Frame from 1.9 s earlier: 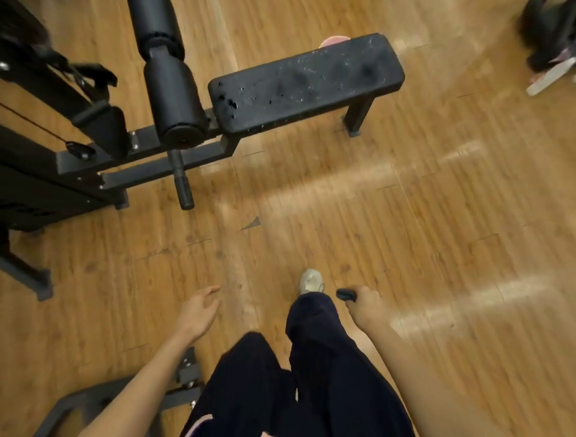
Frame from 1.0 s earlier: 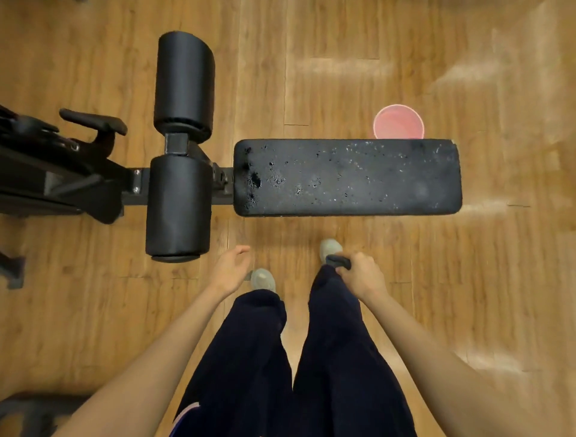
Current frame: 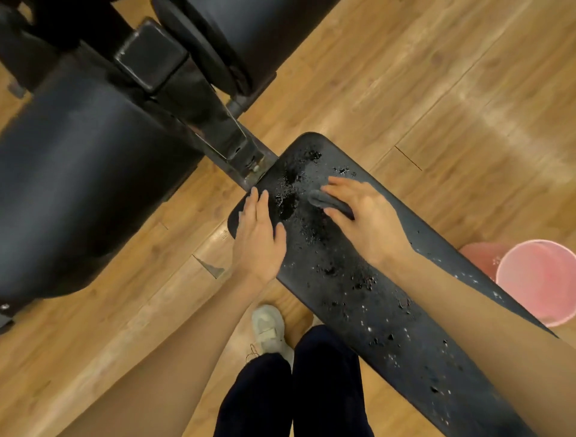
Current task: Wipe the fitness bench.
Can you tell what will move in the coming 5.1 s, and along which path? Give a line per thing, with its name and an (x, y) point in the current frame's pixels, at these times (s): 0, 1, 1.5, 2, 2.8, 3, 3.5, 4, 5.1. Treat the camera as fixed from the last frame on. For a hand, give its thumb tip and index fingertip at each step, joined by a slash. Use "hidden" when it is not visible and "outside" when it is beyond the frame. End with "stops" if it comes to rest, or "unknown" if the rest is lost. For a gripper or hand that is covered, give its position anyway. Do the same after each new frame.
dark gray cleaning cloth: (331, 203) (293, 143) (299, 134) (292, 181) (273, 202) (267, 196) (241, 208) (228, 225) (264, 264)
left hand: (277, 219)/(261, 188) (284, 202)/(263, 176) (282, 203)/(262, 175) (259, 226)/(238, 202) (259, 229)/(239, 202) (248, 237)/(226, 213) (249, 243)/(222, 222) (248, 248)/(229, 228) (234, 249)/(227, 226)
right hand: (330, 210)/(324, 187) (292, 145)/(294, 129) (298, 137)/(302, 127) (295, 190)/(291, 170) (276, 209)/(274, 192) (267, 198)/(266, 185) (240, 215)/(239, 203) (230, 231)/(225, 220) (272, 264)/(260, 250)

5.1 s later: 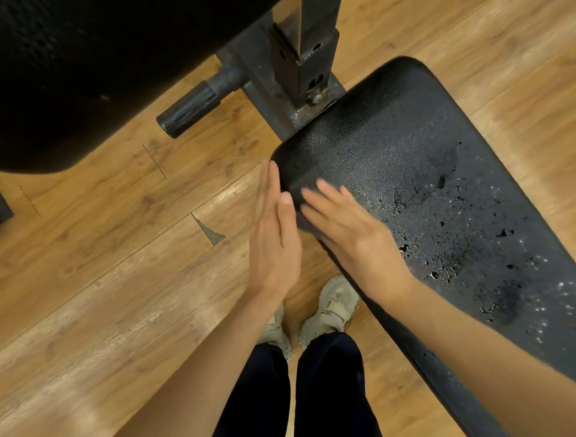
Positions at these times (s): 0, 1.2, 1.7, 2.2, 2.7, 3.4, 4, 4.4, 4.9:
dark gray cleaning cloth: (311, 225) (341, 185) (367, 275) (381, 277) (375, 255) (438, 192) (488, 175) (514, 199) (516, 209)
left hand: (282, 193)/(271, 162) (318, 188)/(316, 148) (346, 164)/(353, 128) (344, 167)/(349, 129) (357, 168)/(368, 125) (404, 164)/(426, 126) (403, 164)/(423, 124) stops
right hand: (320, 227)/(309, 205) (355, 193)/(354, 170) (376, 285)/(354, 266) (395, 282)/(369, 259) (380, 267)/(379, 241) (434, 200)/(453, 182) (487, 180)/(506, 166) (514, 204)/(532, 189) (510, 214)/(539, 202)

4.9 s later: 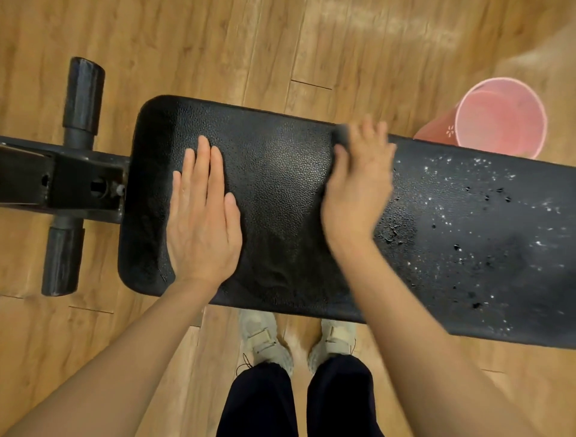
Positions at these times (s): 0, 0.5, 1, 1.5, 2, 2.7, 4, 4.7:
dark gray cleaning cloth: (343, 141) (311, 181) (296, 225) (332, 275) (365, 296) (385, 265) (397, 221) (452, 156)
left hand: (224, 191)/(207, 147) (262, 225)/(255, 180) (267, 233)/(263, 190) (269, 233)/(266, 190) (266, 231)/(264, 190) (343, 223)/(340, 182) (349, 213)/(350, 168) (357, 190)/(348, 146)
right hand: (341, 150)/(354, 122) (315, 193)/(315, 166) (303, 240)/(297, 209) (349, 278)/(332, 258) (378, 307)/(356, 293) (392, 269)/(384, 246) (399, 223)/(400, 199) (449, 155)/(449, 138)

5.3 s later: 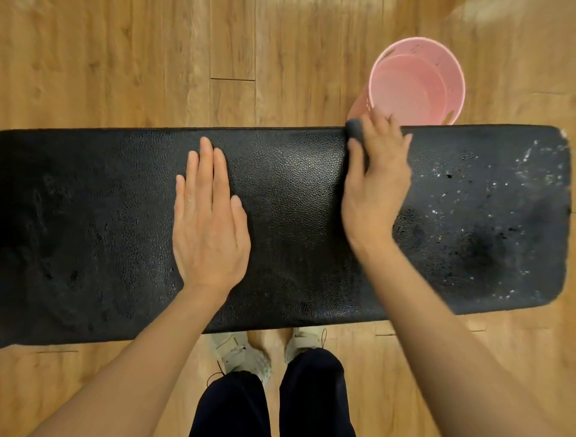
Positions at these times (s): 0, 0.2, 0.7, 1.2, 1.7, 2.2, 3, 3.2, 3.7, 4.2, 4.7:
dark gray cleaning cloth: (358, 135) (330, 194) (339, 207) (352, 215) (337, 235) (366, 289) (347, 308) (408, 286) (356, 254) (353, 228) (416, 194)
left hand: (229, 195)/(209, 151) (227, 195)/(209, 149) (240, 192)/(210, 148) (305, 239)/(299, 194) (302, 239)/(297, 195) (305, 239)/(299, 195) (305, 240)/(301, 196) (303, 240)/(299, 197) (304, 240)/(300, 196) (327, 218)/(325, 172) (349, 176)/(341, 131)
right hand: (357, 142)/(361, 120) (336, 202)/(335, 175) (349, 210)/(345, 184) (359, 220)/(355, 193) (349, 237)/(343, 214) (379, 298)/(376, 271) (370, 314)/(361, 287) (399, 296)/(415, 275) (363, 262)/(368, 241) (364, 235)/(366, 208) (428, 200)/(432, 172)

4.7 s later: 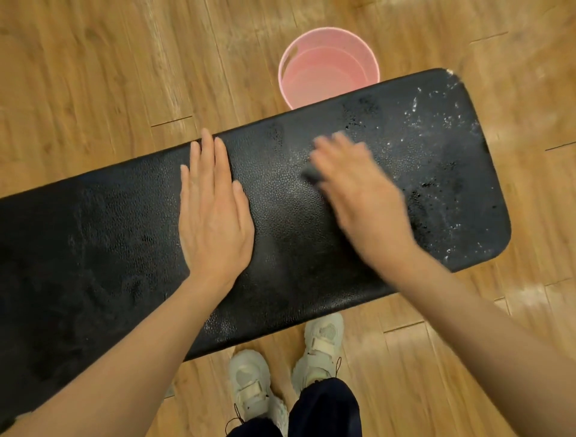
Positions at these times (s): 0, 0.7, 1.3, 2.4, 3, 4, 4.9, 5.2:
dark gray cleaning cloth: (315, 178) (246, 151) (336, 93) (358, 178) (369, 239) (469, 224) (398, 198) (464, 149)
left hand: (229, 179)/(210, 139) (229, 181)/(211, 140) (232, 180)/(213, 139) (243, 177)/(212, 137) (339, 237)/(334, 191) (336, 236)/(333, 190) (328, 173)/(321, 126) (331, 161)/(322, 115)
right hand: (330, 180)/(322, 152) (251, 149)/(247, 120) (326, 96)/(322, 86) (362, 187)/(367, 153) (380, 247)/(378, 215) (460, 233)/(485, 216) (400, 207)/(417, 180) (463, 159)/(483, 136)

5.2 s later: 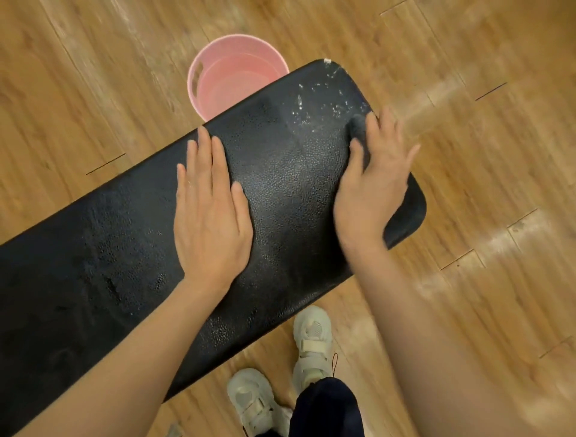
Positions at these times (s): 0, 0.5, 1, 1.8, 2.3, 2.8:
dark gray cleaning cloth: (359, 133) (284, 133) (277, 117) (267, 92) (277, 70) (308, 79)
right hand: (359, 144)/(373, 116) (288, 144)/(295, 113) (254, 154)/(241, 122) (263, 90)/(261, 74) (277, 71)/(275, 54) (308, 85)/(300, 65)

